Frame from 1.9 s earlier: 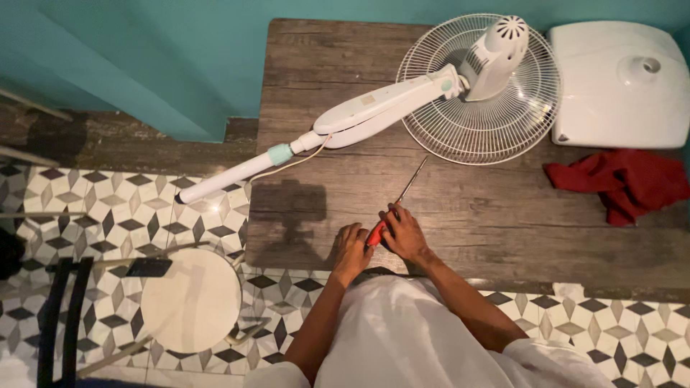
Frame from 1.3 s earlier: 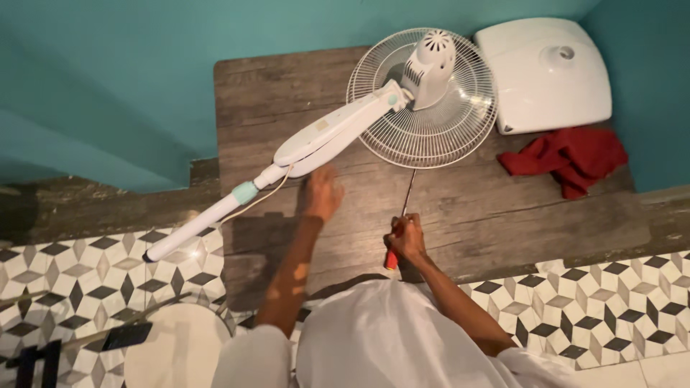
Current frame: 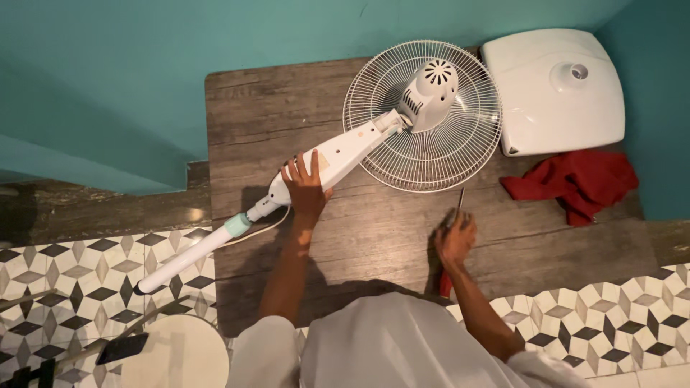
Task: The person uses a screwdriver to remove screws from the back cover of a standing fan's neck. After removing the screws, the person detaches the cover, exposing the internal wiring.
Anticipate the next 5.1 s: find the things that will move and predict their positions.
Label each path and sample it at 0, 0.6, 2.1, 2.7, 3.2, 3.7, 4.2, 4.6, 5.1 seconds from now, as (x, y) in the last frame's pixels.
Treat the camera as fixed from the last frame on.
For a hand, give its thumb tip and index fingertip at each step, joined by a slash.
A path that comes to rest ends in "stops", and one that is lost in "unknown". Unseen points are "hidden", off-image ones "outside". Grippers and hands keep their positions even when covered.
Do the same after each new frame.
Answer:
red-handled screwdriver: (453, 244) (476, 222) (466, 210) (416, 187) (387, 196) (375, 198) (389, 180) (383, 180) (390, 183)
white standing fan: (347, 147) (350, 152) (356, 164) stops
right hand: (439, 229)/(459, 209) (477, 208)/(486, 205) (489, 215)/(494, 207) (443, 196)/(448, 183) (392, 207)/(409, 198) (372, 211)/(395, 200) (404, 194)/(402, 170) (387, 187)/(401, 169) (419, 198)/(406, 175)

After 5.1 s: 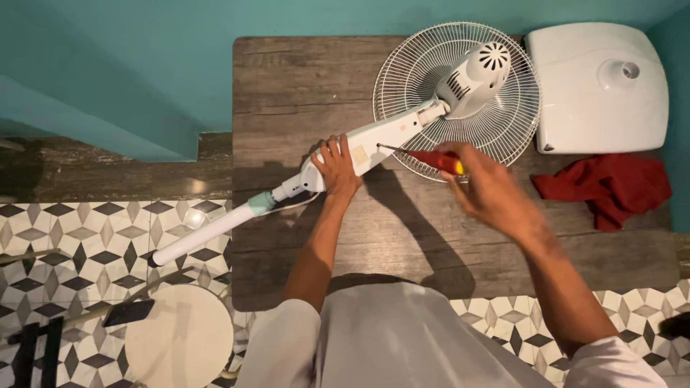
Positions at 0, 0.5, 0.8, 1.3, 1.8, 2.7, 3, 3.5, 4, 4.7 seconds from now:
red-handled screwdriver: (425, 157) (411, 167) (416, 162) (412, 170) (413, 166) (408, 167) (415, 154) (409, 165) (410, 161) (409, 168)
right hand: (454, 176)/(444, 150) (420, 179)/(436, 168) (445, 176)/(430, 152) (414, 185)/(420, 175) (424, 195)/(415, 155) (443, 183)/(419, 166) (426, 158)/(444, 163) (429, 180)/(433, 178) (420, 177)/(429, 167) (433, 176)/(409, 157)

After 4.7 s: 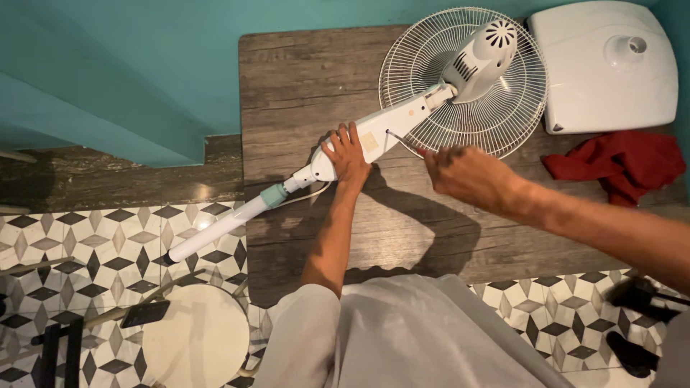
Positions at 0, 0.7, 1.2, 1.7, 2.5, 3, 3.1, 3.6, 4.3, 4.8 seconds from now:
left hand: (367, 161)/(351, 121) (368, 161)/(352, 121) (365, 161)/(350, 121) (368, 163)/(351, 122) (360, 147)/(350, 119) (367, 162)/(350, 121) stops
right hand: (447, 160)/(422, 142) (449, 165)/(448, 150) (441, 154)/(454, 155) (455, 167)/(438, 155) (435, 169)/(439, 159) (440, 158)/(459, 164) (438, 161)/(459, 168) (451, 170)/(426, 152) (447, 167)/(433, 152) (436, 168)/(459, 152)

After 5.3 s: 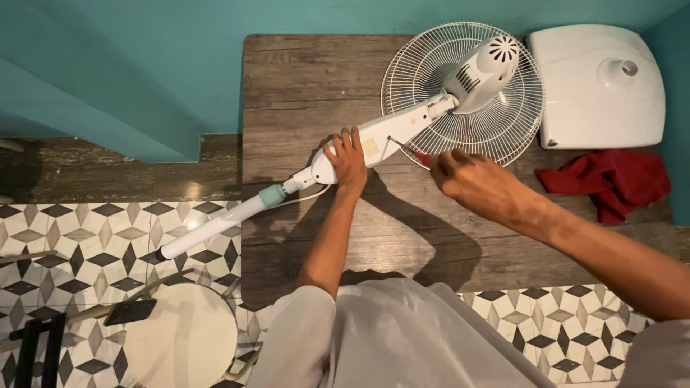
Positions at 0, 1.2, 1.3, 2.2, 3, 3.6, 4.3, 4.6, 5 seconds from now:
right hand: (458, 173)/(447, 157) (454, 183)/(433, 164) (452, 181)/(427, 160) (452, 175)/(435, 162) (443, 169)/(441, 155) (458, 168)/(437, 140) (432, 164)/(435, 149) (445, 184)/(428, 168) (437, 157)/(455, 157)

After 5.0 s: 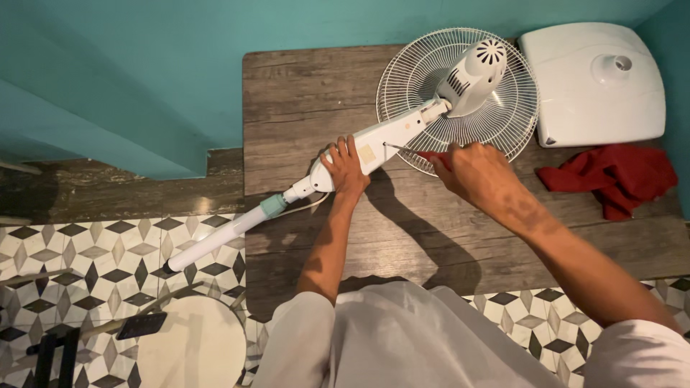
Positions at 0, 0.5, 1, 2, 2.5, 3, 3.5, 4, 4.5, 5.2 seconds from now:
red-handled screwdriver: (427, 155) (417, 162) (426, 158) (425, 153) (418, 157) (427, 157) (423, 158) (423, 160) (424, 161) (426, 173)
right hand: (432, 163)/(451, 162) (442, 181)/(426, 166) (428, 167)/(436, 163) (423, 159)/(455, 163) (447, 175)/(429, 164) (434, 170)/(450, 169) (464, 175)/(428, 158) (450, 172)/(430, 154) (433, 189)/(427, 148) (447, 204)/(428, 180)

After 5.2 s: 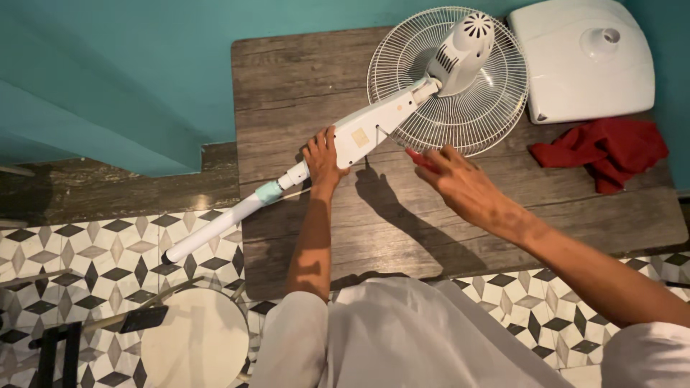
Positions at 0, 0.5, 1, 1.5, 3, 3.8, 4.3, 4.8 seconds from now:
red-handled screwdriver: (414, 155) (420, 150) (417, 150) (404, 134) (410, 141) (404, 141) (405, 142) (411, 133)
right hand: (437, 185)/(416, 162) (430, 168)/(429, 149) (412, 181)/(423, 144) (428, 147)/(405, 129) (418, 154)/(426, 140) (410, 164)/(409, 137) (434, 154)/(416, 138) (416, 152)/(419, 135)

